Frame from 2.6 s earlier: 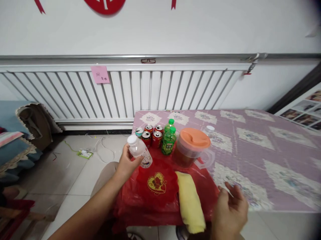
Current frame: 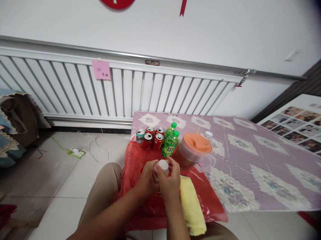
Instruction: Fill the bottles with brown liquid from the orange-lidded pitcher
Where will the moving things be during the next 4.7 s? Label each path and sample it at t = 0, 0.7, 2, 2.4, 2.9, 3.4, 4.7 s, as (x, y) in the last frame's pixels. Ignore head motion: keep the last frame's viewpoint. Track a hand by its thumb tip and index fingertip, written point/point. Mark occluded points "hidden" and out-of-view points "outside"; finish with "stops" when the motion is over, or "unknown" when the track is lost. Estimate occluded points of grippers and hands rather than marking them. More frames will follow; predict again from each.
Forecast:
white bottle cap: (164, 165) (163, 164) (163, 164) (163, 164) (175, 166) (177, 180) (173, 187)
right hand: (159, 165)/(166, 157) (160, 166)/(168, 156) (160, 167)/(167, 157) (160, 168)/(168, 155) (172, 167)/(178, 161) (180, 181)/(178, 179) (175, 187)/(172, 185)

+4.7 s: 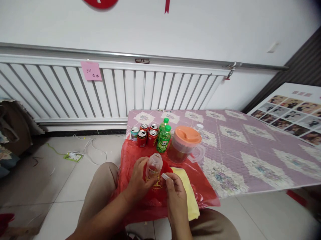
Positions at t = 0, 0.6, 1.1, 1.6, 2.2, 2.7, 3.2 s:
white bottle cap: (165, 177) (152, 184) (145, 186) (144, 180) (130, 158) (135, 155) (134, 158)
left hand: (154, 176)/(149, 160) (145, 192)/(149, 183) (143, 192)/(146, 181) (140, 190)/(145, 175) (130, 161)/(129, 151) (134, 158)/(137, 153) (131, 157)/(135, 150)
right hand: (167, 176)/(165, 175) (150, 182)/(152, 184) (142, 184)/(144, 183) (141, 181)/(143, 180) (140, 186)/(140, 185) (136, 191)/(135, 190) (135, 192)/(134, 191)

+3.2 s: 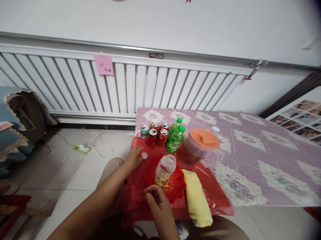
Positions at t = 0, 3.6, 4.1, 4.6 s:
right hand: (147, 193)/(146, 192) (130, 209)/(130, 200) (132, 210)/(131, 200) (167, 207)/(165, 204)

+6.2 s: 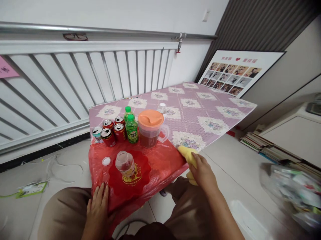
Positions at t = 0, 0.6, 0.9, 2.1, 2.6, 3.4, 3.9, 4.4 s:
clear plastic bottle with yellow label: (126, 165) (126, 165) (126, 165) (126, 165) (127, 164) (128, 159) stops
folded yellow cloth: (190, 161) (166, 153) (172, 151) (168, 166) stops
orange-lidded pitcher: (150, 128) (150, 128) (150, 128) (150, 128) (150, 128) (151, 127) (156, 117) (158, 127)
left hand: (108, 205)/(109, 186) (109, 205)/(108, 188) (108, 205)/(109, 187) (109, 214)/(98, 190) (128, 171)/(118, 151) (130, 164)/(123, 149) stops
right hand: (191, 162)/(191, 153) (172, 157)/(166, 149) (178, 157)/(173, 146) (171, 139)/(175, 132) (165, 124)/(163, 131) (163, 121)/(166, 130) (172, 112)/(174, 121) (180, 113)/(189, 127)

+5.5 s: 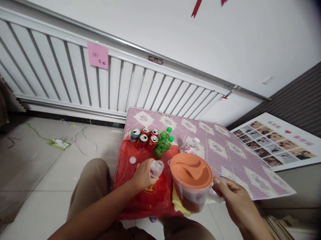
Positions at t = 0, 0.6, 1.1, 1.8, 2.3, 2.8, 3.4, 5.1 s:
right hand: (212, 177)/(214, 189) (206, 176)/(207, 184) (203, 172)/(210, 185) (200, 170)/(208, 182) (199, 170)/(208, 182) (200, 169)/(208, 181) (201, 169)/(210, 182) (202, 169)/(211, 180)

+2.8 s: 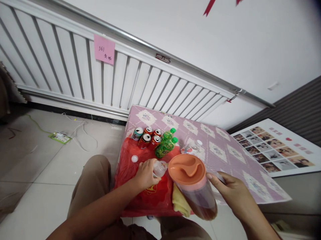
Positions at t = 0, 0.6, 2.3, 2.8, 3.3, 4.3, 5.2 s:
orange-lidded pitcher: (193, 186) (194, 186) (196, 186) (196, 186) (197, 186) (199, 188) (200, 187)
right hand: (206, 173)/(213, 186) (207, 174)/(215, 186) (208, 173)/(216, 185) (208, 173)/(217, 185) (209, 173)/(219, 185) stops

